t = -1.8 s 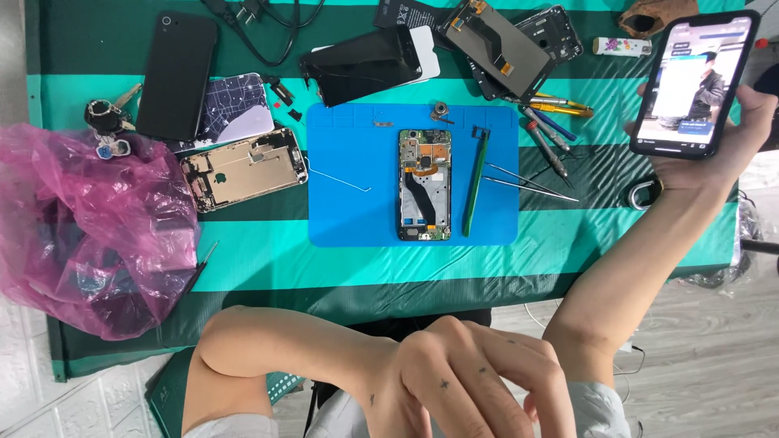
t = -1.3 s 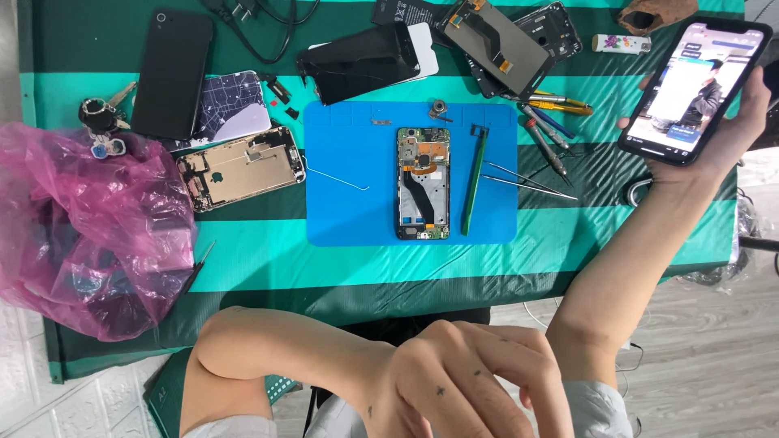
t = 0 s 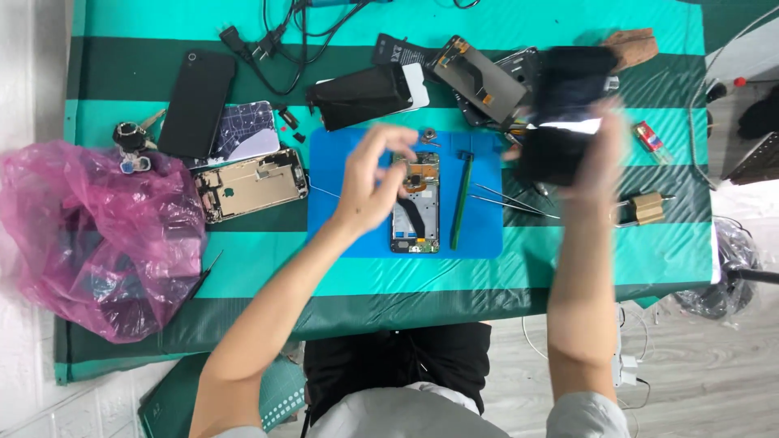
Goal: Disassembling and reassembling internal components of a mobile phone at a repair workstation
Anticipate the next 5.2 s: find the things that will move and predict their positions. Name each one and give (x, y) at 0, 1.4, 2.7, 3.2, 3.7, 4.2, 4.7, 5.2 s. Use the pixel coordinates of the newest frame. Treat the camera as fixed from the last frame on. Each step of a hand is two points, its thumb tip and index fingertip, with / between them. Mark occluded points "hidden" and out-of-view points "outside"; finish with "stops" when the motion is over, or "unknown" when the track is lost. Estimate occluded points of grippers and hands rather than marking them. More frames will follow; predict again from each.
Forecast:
smartphone in black textured case: (567, 116) (433, 141) (441, 137) stops
left hand: (397, 165)/(418, 140) (413, 189)/(403, 127) (406, 191)/(408, 124) (416, 183)/(406, 125) (412, 184)/(404, 126) (417, 185)/(406, 126) (419, 178)/(403, 124) (409, 176)/(409, 126)
right hand: (607, 107)/(593, 101) (441, 176)/(444, 144) (435, 186)/(445, 136) (446, 179)/(447, 138) (432, 188)/(443, 136) (437, 179)/(442, 136) (434, 185)/(441, 136) (440, 171)/(441, 143)

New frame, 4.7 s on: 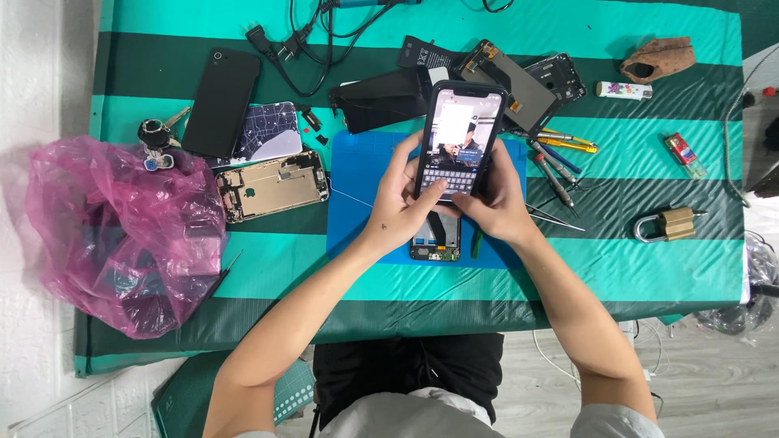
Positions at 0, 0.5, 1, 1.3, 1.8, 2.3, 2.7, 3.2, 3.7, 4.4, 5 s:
smartphone in black textured case: (461, 145) (464, 146) (462, 146) (452, 150) (480, 186) (470, 184) (642, 117) (632, 157) stops
left hand: (443, 184)/(429, 128) (433, 181)/(434, 130) (435, 187)/(432, 132) (419, 163)/(439, 144) (438, 190)/(464, 177) (437, 194)/(464, 193) (409, 151)/(417, 146) (387, 135)/(390, 137) (375, 134)/(378, 130) (379, 129)/(383, 123) (382, 137)/(395, 134)
right hand: (456, 191)/(465, 140) (463, 176)/(465, 147) (471, 174)/(465, 148) (460, 189)/(459, 146) (514, 181)/(467, 125) (515, 202)/(514, 135) (614, 131)/(658, 96) (601, 155)/(645, 141) (604, 164)/(645, 147) (665, 100)/(682, 130) (504, 145)/(490, 158)

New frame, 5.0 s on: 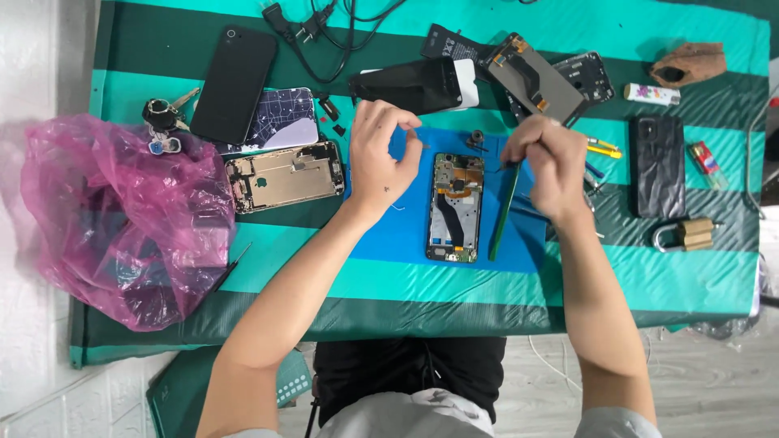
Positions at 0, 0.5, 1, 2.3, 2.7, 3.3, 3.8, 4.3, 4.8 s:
grey-backed display panel with flex cable: (536, 80) (536, 80) (536, 80) (536, 80) (536, 80) (536, 80) (538, 78) (550, 80) (436, 126)
black precision screwdriver: hidden (518, 134) (529, 120) (517, 152) stops
left hand: (405, 131)/(421, 130) (398, 142)/(417, 129) (400, 136)/(423, 134) (408, 138)/(423, 122) (382, 139)/(388, 105) (385, 122)/(377, 66) (398, 122)/(388, 66) (433, 137)/(433, 120) (403, 117)/(415, 94)
right hand: (532, 147)/(516, 159) (504, 142)/(508, 105) (513, 119)/(552, 84) (507, 145)/(503, 126) (464, 202)/(451, 149) (460, 192)/(455, 140) (536, 118)/(571, 94) (556, 105)/(589, 91) (481, 163)/(520, 98)

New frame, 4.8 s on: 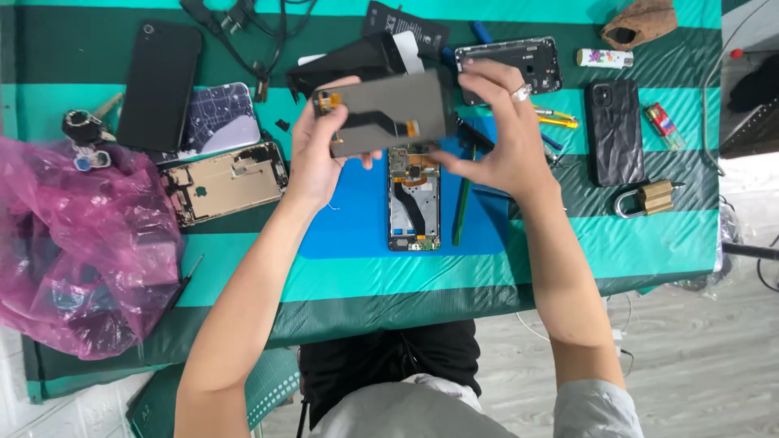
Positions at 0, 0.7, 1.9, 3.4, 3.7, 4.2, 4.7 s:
opened phone chassis with exposed circuit board: (414, 198) (414, 198) (414, 198) (417, 193) (460, 178) (415, 156) (404, 144)
grey-backed display panel with flex cable: (383, 113) (368, 76) (377, 85) (365, 145) (375, 143) (389, 126) (373, 113)
left hand: (343, 108)/(354, 81) (331, 120)/(334, 68) (347, 128)/(344, 83) (362, 133)/(348, 107) (371, 137)/(363, 106) (399, 144)/(418, 128) (372, 130)/(415, 121)
right hand: (429, 149)/(458, 78) (425, 181)/(430, 141) (424, 182)/(424, 138) (443, 148)/(436, 143) (490, 123)/(479, 122) (459, 118)/(449, 113) (577, 119)/(637, 112)

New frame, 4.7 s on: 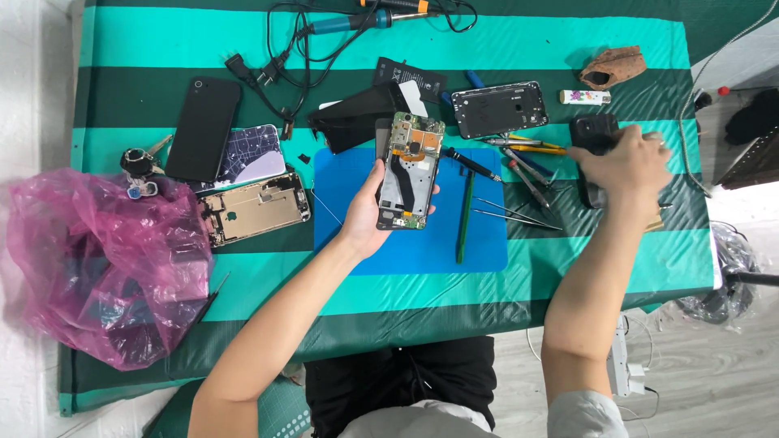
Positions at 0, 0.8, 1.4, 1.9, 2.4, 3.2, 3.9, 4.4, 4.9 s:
smartphone in black textured case: (596, 158) (577, 89) (510, 118) (510, 105) (601, 90) (635, 98) (619, 107) (607, 121) (611, 131)
right hand: (567, 150)/(621, 142) (600, 102)/(586, 71) (542, 134)/(515, 102) (546, 117)/(524, 84) (650, 90)/(602, 56) (678, 92)/(639, 66) (661, 94)/(615, 66) (644, 97)/(602, 89) (639, 107)/(608, 109)

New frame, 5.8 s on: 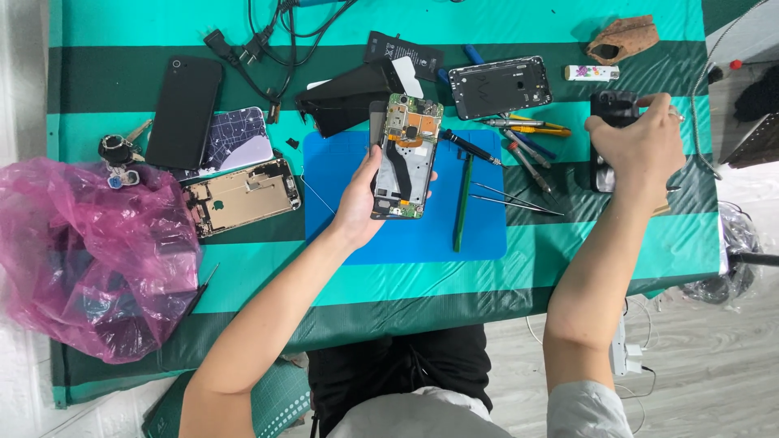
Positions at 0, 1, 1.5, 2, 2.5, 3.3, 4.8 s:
opened phone chassis with exposed circuit board: (407, 157) (428, 161) (476, 116) (491, 107) (485, 134) (462, 154) (443, 141)
grey-backed display panel with flex cable: (376, 127) (397, 140) (410, 178) (414, 174) (413, 167) (406, 168) (397, 155)
left hand: (378, 148)/(407, 135) (389, 161)/(414, 149) (385, 157)/(437, 166) (407, 175)/(435, 162) (418, 181)/(430, 161) (420, 206)/(420, 180) (389, 156)/(420, 154)
right hand: (591, 122)/(645, 109) (467, 125)/(464, 132) (535, 104)/(524, 106) (554, 96)/(539, 102) (520, 94)/(506, 95) (496, 109)/(482, 117) (489, 109)/(480, 118)

